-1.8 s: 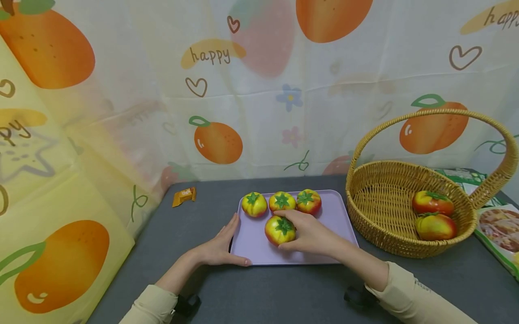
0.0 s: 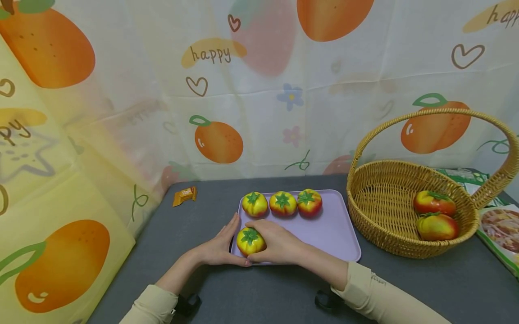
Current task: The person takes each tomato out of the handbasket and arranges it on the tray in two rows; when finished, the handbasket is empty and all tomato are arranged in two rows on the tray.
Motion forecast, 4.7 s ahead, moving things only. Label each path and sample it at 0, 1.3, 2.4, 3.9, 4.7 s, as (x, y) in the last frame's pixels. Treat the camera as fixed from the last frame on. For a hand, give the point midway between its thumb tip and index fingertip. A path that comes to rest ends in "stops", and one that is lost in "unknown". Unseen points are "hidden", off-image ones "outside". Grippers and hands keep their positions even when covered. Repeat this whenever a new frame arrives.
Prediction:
red and yellow tomato: (434, 203) (434, 203) (434, 203) (431, 201) (412, 194)
right hand: (242, 240) (288, 212) (377, 194) (414, 198) (395, 191)

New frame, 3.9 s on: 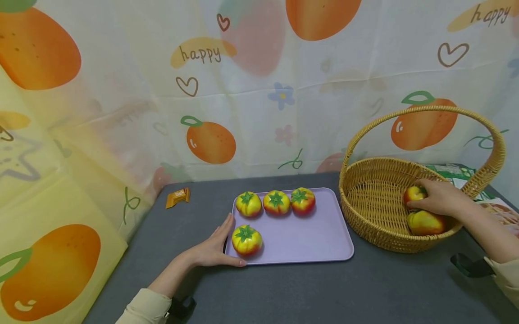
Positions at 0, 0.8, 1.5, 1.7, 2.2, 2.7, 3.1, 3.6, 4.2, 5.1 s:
red and yellow tomato: (421, 197) (402, 191) (379, 195) (374, 195) (361, 194) (339, 201) (320, 214) (298, 230) (282, 239) (279, 239)
right hand: (405, 194) (386, 188) (365, 193) (359, 192) (346, 192) (324, 200) (307, 214) (286, 230) (271, 239) (269, 240)

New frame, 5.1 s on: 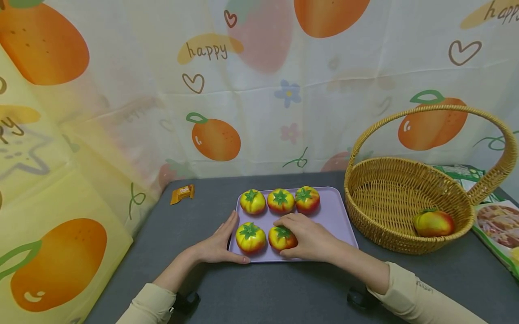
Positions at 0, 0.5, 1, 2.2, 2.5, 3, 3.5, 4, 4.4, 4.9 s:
red and yellow tomato: (435, 224) (435, 224) (435, 224) (435, 224) (435, 224) (434, 223) (431, 222) (417, 216) (407, 211) (397, 207)
right hand: (273, 239) (280, 233) (302, 221) (378, 201) (395, 205) (408, 213) (406, 215) (393, 209) (384, 206) (376, 202)

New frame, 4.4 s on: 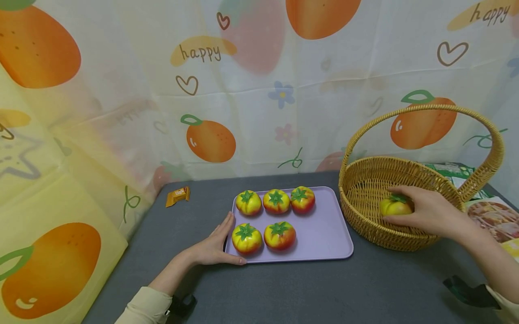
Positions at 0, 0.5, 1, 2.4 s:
red and yellow tomato: (397, 208) (387, 204) (363, 205) (316, 231)
right hand: (378, 204) (370, 200) (346, 202) (302, 229)

